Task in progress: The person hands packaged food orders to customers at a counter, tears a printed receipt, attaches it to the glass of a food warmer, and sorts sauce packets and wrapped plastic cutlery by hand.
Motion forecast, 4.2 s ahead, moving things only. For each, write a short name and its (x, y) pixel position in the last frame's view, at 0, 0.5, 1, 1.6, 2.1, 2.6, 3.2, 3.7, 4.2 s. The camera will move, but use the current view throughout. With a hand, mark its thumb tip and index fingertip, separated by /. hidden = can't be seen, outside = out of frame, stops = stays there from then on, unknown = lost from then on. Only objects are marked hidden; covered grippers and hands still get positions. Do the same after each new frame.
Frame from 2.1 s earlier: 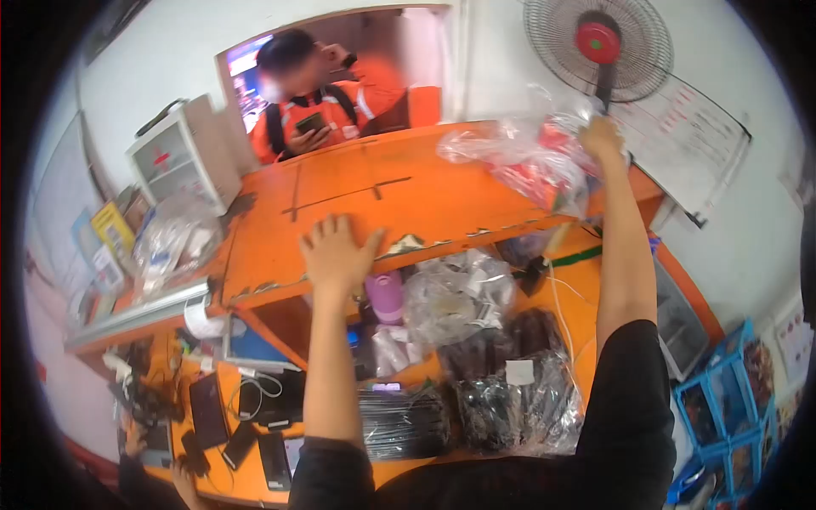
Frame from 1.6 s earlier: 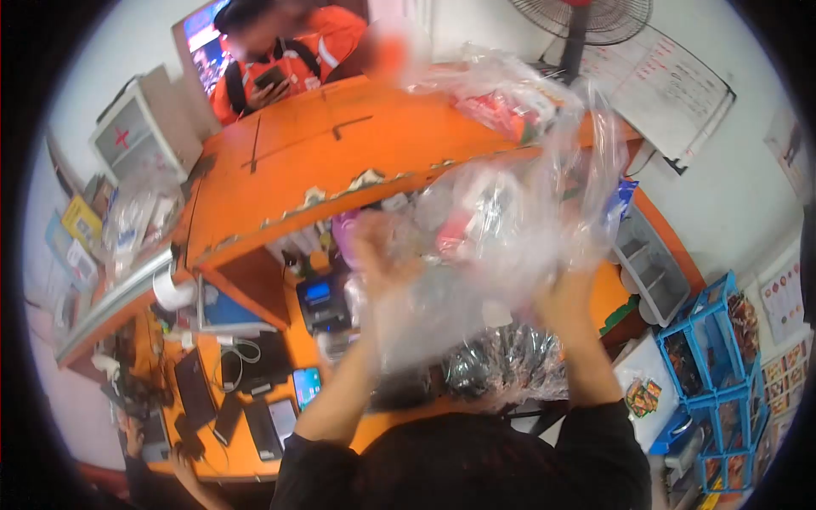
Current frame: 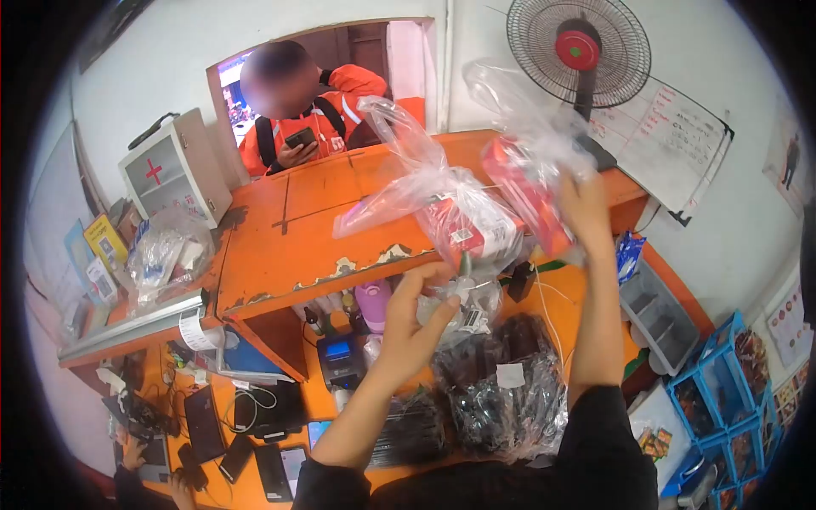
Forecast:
clear bag with red, white and green food boxes: (469, 227) (469, 227) (469, 227) (469, 227) (489, 190) (538, 185) stops
clear bag with red and white food box: (533, 185) (421, 357) (345, 393) (267, 173) (319, 168) hidden hidden hidden hidden
left hand: (456, 304)/(443, 264) (397, 381)/(381, 349) (351, 445)/(283, 357) (269, 197)/(256, 174) (357, 234)/(353, 196) (501, 461)/(508, 449) (579, 498)/(595, 477) (640, 440)/(640, 435) (627, 450)/(637, 437)
right hand: (562, 171)/(560, 165) (455, 415)/(447, 404) (405, 400)/(388, 391) (467, 327)/(467, 298) (492, 226)/(523, 188) (553, 422)/(564, 414) outside (639, 458)/(663, 428) (644, 459)/(651, 441)

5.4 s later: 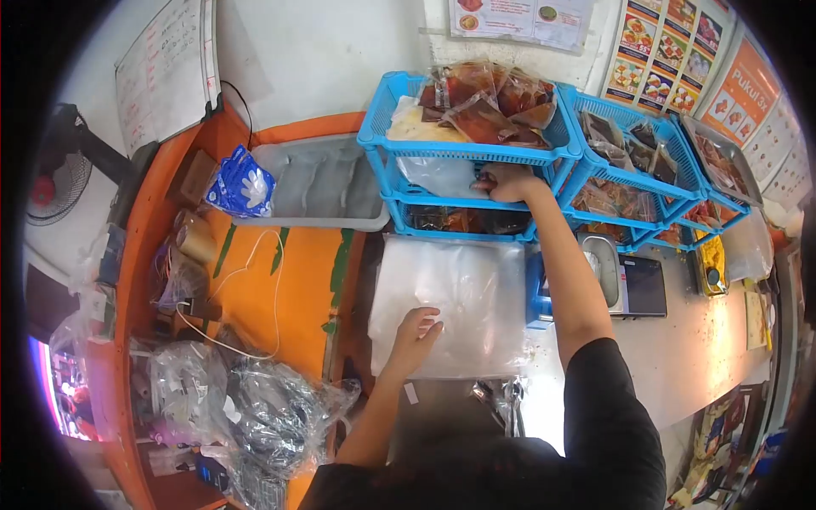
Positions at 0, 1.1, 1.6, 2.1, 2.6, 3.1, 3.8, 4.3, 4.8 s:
bunch of orange and green sauce packets: (487, 182) (516, 184) (508, 183) stops
small bunch of wrapped black spoons: (501, 403) (501, 403) (501, 403) (502, 388) (489, 392) (399, 437) (393, 383) (333, 343) (292, 399)
large clear bag of wrapped black cutlery: (275, 414) (275, 414) (275, 414) (275, 414) (275, 414) (275, 414) (275, 414) (261, 394) (247, 408)
left hand: (439, 322)/(437, 311) (519, 184)/(513, 165) (524, 232)/(518, 211) (482, 382)/(478, 370) (493, 370)/(489, 352) (379, 403)/(389, 402) (238, 439)/(233, 435) (306, 414)/(290, 391) (227, 432)/(225, 430)
right hand: (483, 191)/(487, 176) (522, 238)/(525, 207) (501, 415)/(538, 388) (508, 405)/(526, 385) (496, 411)/(519, 393) (411, 431)/(398, 428) (408, 389)/(409, 394) (349, 355)/(352, 342) (302, 401)/(293, 389)

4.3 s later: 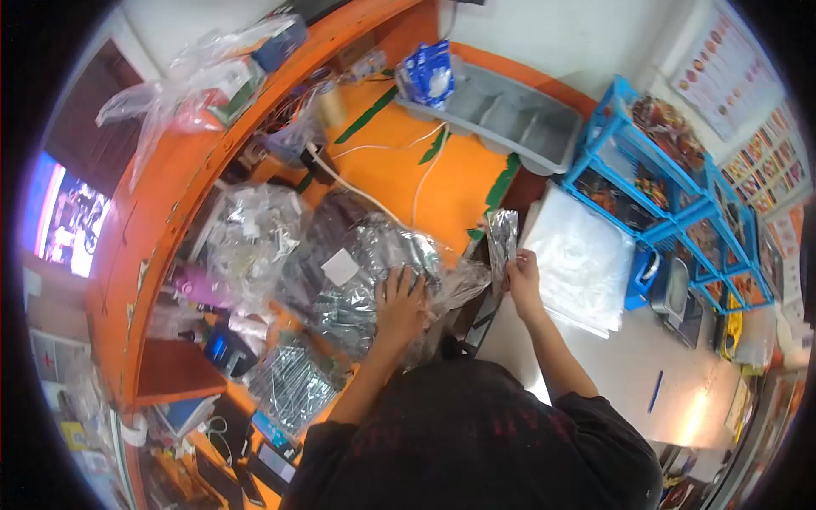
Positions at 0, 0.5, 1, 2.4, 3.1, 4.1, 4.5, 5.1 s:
small bunch of wrapped black spoons: (501, 245) (438, 285) hidden hidden hidden hidden hidden hidden
large clear bag of wrapped black cutlery: (363, 274) (362, 280) (362, 274) (362, 285) (378, 295) stops
handful of wrapped black spoons: hidden hidden hidden hidden (460, 337) (632, 391) (600, 379) (599, 343)
left hand: (422, 309)/(421, 278) (340, 298)/(332, 295) (388, 338)/(376, 320) (362, 296)/(352, 269) (365, 297)/(359, 265) (627, 365)/(614, 342) (605, 388)/(606, 383) (605, 355)/(604, 348)
right hand: (507, 262)/(512, 252) (443, 290)/(439, 274) (460, 266)/(462, 263) (390, 302)/(412, 254) (456, 359)/(463, 331) (622, 409)/(624, 393) (601, 390)/(617, 373) (622, 363)/(628, 358)

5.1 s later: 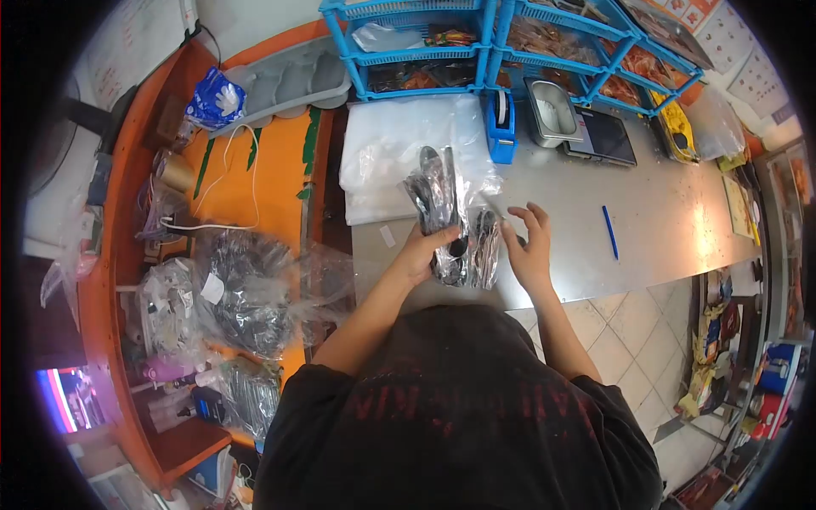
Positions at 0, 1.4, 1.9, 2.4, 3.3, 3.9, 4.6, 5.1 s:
handful of wrapped black spoons: (442, 219) (450, 218) (455, 217) (455, 221) (444, 236) (458, 234) (441, 234) (433, 231)
left hand: (458, 229)/(460, 221) (467, 229)/(462, 216) (471, 231)/(464, 215) (465, 231)/(462, 222) (451, 246)/(457, 237) (457, 249)/(448, 215) (453, 237)/(457, 231) (444, 228)/(450, 223)
right hand: (508, 225)/(515, 215) (509, 216)/(502, 211) (500, 218)/(508, 202) (515, 207)/(511, 208) (494, 195)/(495, 197) (459, 216)/(461, 201) (505, 202)/(528, 197) (517, 209)/(517, 221)

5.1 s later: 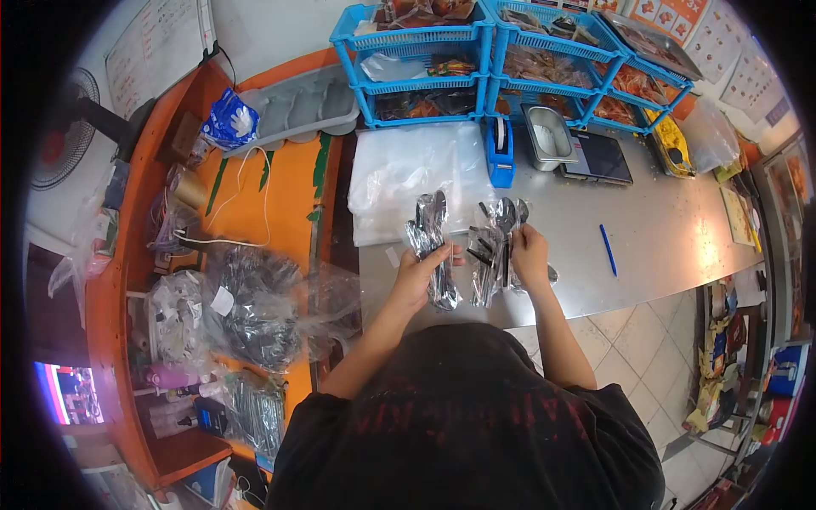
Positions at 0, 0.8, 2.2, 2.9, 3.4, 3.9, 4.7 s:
handful of wrapped black spoons: (435, 250) (455, 256) (457, 254) (470, 259) (477, 252) (507, 250) (516, 246)
left hand: (445, 247)/(451, 243) (458, 258)/(462, 251) (440, 240)/(449, 238) (436, 241)/(451, 229) (443, 238)/(458, 230) (452, 252)/(435, 221) (248, 314)/(238, 309)
right hand: (516, 229)/(516, 241) (479, 234)/(474, 238) (449, 261)/(454, 257) (489, 242)/(485, 241) (469, 252)/(469, 252) (508, 226)/(520, 209) (315, 315)/(309, 305)

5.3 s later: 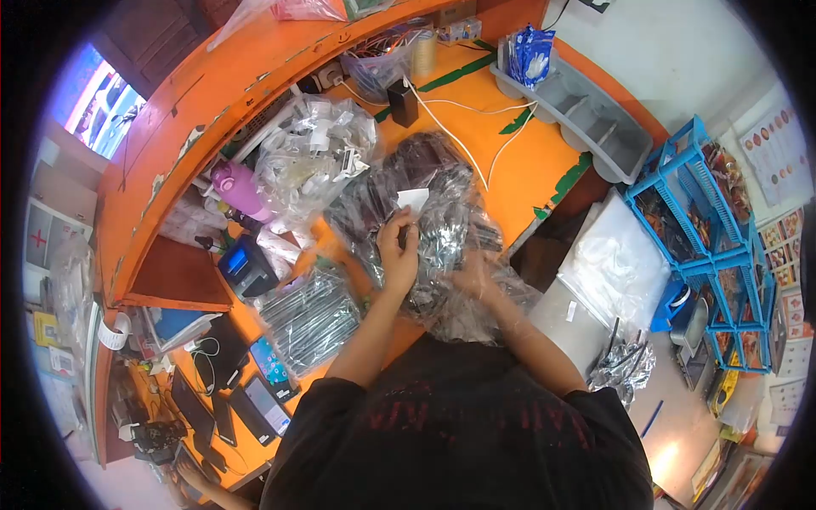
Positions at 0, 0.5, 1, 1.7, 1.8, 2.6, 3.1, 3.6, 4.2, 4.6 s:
large clear bag of wrapped black cutlery: (423, 227) (434, 229) (429, 231) (439, 230) stops
thick handful of wrapped black spoons: hidden hidden (503, 305) (553, 360) (563, 366) (633, 333) (635, 345) (631, 342) (626, 337) (617, 324)
left hand: (417, 230)/(415, 221) (438, 233)/(431, 214) (444, 244)/(432, 211) (478, 238)/(462, 220) (539, 330)/(518, 336) (631, 349)/(637, 336) (624, 369)/(625, 352) (617, 352)/(623, 347) (612, 354)/(618, 338) (612, 351)/(616, 333)
right hand: (437, 276)/(443, 249) (459, 258)/(464, 256) (518, 320)/(509, 305) (559, 390)/(548, 371) (570, 397)/(560, 380) (647, 358)/(642, 345) (648, 366)/(645, 370) (659, 363)/(664, 363) (659, 360)/(654, 360) (676, 365)/(672, 359)

